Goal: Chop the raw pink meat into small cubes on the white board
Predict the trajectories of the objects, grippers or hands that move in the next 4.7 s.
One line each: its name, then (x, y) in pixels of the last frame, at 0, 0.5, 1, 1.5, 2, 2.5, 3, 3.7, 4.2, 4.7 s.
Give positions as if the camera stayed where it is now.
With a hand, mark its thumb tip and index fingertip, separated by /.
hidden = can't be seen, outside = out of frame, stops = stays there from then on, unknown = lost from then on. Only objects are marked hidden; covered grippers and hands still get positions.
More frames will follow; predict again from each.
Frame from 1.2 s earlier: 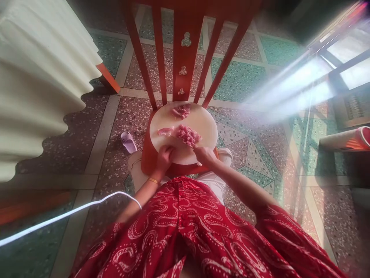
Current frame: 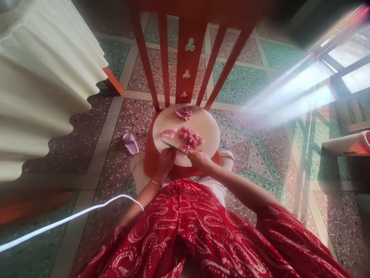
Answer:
kitchen knife: (175, 148) (175, 147) (191, 139) (187, 146) (174, 141) (190, 142) (170, 140) (180, 143) (189, 140) (175, 143)
small raw meat piece: hidden hidden (174, 142) (176, 145) (179, 147) (181, 149) hidden hidden (179, 150) hidden
left hand: (175, 153)/(176, 151) (174, 153)/(176, 151) (175, 144)/(177, 142) (183, 151)/(185, 149) stops
right hand: (191, 158)/(187, 154) (190, 156)/(187, 154) (204, 150)/(202, 148) (200, 157)/(198, 157) (189, 151)/(187, 150) (203, 155)/(202, 154) (187, 151)/(185, 150) (193, 154)/(191, 152) (204, 154)/(200, 151) (188, 152)/(186, 151)

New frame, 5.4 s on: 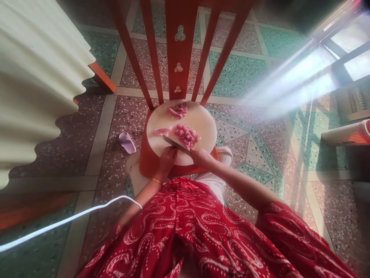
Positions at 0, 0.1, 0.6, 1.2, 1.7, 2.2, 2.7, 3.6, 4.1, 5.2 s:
kitchen knife: (177, 144) (172, 143) (183, 142) (167, 137) (182, 145) (173, 141) (184, 136) (191, 135) (190, 145) (178, 144)
pale pink raw meat strip: (161, 131) (161, 131) (161, 131) (161, 131) (161, 131) (161, 131) (161, 131) (165, 131) (165, 137) (170, 145)
left hand: (177, 151)/(178, 149) (177, 151)/(178, 149) (176, 152)/(178, 150) (175, 152)/(177, 150) (177, 151)/(177, 150) (175, 152)/(177, 151) (176, 151)/(178, 150) (164, 131)/(164, 128) (169, 134)/(168, 138) (174, 148)/(178, 144)
right hand: (192, 156)/(188, 153) (187, 153)/(184, 150) (198, 155)/(195, 152) (179, 149)/(181, 149) (196, 156)/(194, 155) (183, 151)/(183, 151) (195, 148)/(196, 147) (205, 140)/(205, 141) (200, 154)/(200, 156) (192, 157)/(190, 153)

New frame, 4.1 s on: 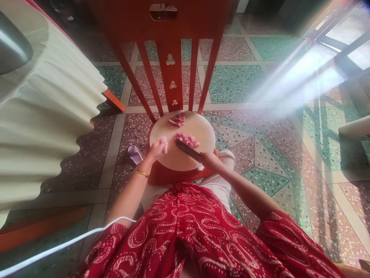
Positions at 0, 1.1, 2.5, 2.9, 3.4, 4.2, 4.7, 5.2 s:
kitchen knife: (188, 151) (177, 150) (181, 143) (174, 148) (181, 151) (179, 151) (159, 141) (169, 145)
pale pink raw meat strip: (164, 144) (168, 152) (168, 152) (170, 153) (171, 154) (172, 155) hidden hidden
left hand: (168, 142)/(168, 146) (174, 155)/(178, 151) stops
right hand: (198, 158)/(199, 161) (191, 161)/(189, 159) (192, 156)/(189, 149) (186, 159)/(182, 153) (191, 161)/(191, 159) (190, 162)/(191, 160) (174, 152)/(174, 151) (182, 155)/(181, 154)

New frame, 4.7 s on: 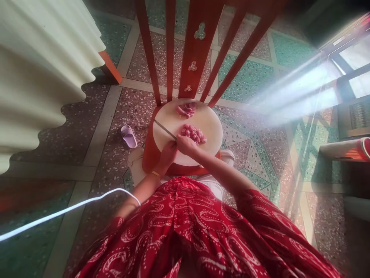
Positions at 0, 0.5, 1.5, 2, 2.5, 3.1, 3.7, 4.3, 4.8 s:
kitchen knife: (165, 130) (176, 135) (182, 142) (179, 139) (183, 139) (172, 133) (184, 130) (167, 129) (184, 143)
right hand: (181, 145)/(180, 143) (188, 150)/(187, 148) (196, 155)/(192, 144) (193, 152)/(190, 147) (198, 154)/(195, 146) (186, 149)/(182, 142) (195, 148)/(194, 139) (182, 144)/(179, 140) (198, 160)/(194, 148)

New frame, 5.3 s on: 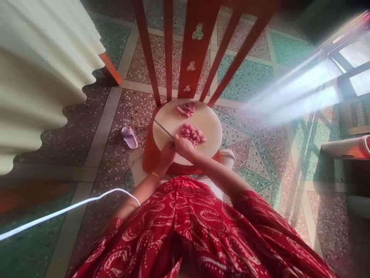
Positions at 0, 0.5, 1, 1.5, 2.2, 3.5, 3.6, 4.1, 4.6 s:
kitchen knife: (165, 130) (188, 138) (174, 140) (186, 140) (164, 134) (184, 140) (178, 145) (162, 139) (178, 143)
right hand: (180, 145)/(177, 141) (203, 155)/(199, 148) (188, 154)/(184, 149) (200, 157)/(195, 148) (179, 148)/(176, 145) (200, 157)/(195, 148) (195, 159)/(191, 152) (178, 151)/(175, 149) (195, 157)/(190, 149)

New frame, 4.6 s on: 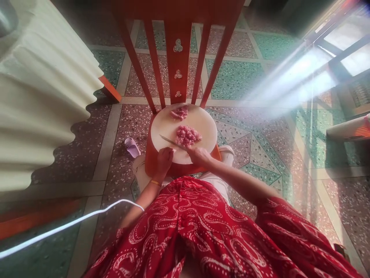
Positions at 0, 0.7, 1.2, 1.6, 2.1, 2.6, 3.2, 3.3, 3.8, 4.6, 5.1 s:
kitchen knife: (173, 143) (171, 147) (174, 141) (175, 142) (172, 148) (171, 149) (179, 141) (176, 148) (160, 141) (168, 148) (180, 143)
right hand: (191, 154)/(186, 148) (186, 155)/(182, 150) (191, 152)/(187, 147) (190, 152)/(186, 145) (188, 160)/(186, 157) (184, 160)/(182, 156) (193, 154)/(188, 146) (192, 157)/(188, 152) (174, 153)/(173, 151) (183, 158)/(182, 156) (194, 156)/(191, 151)

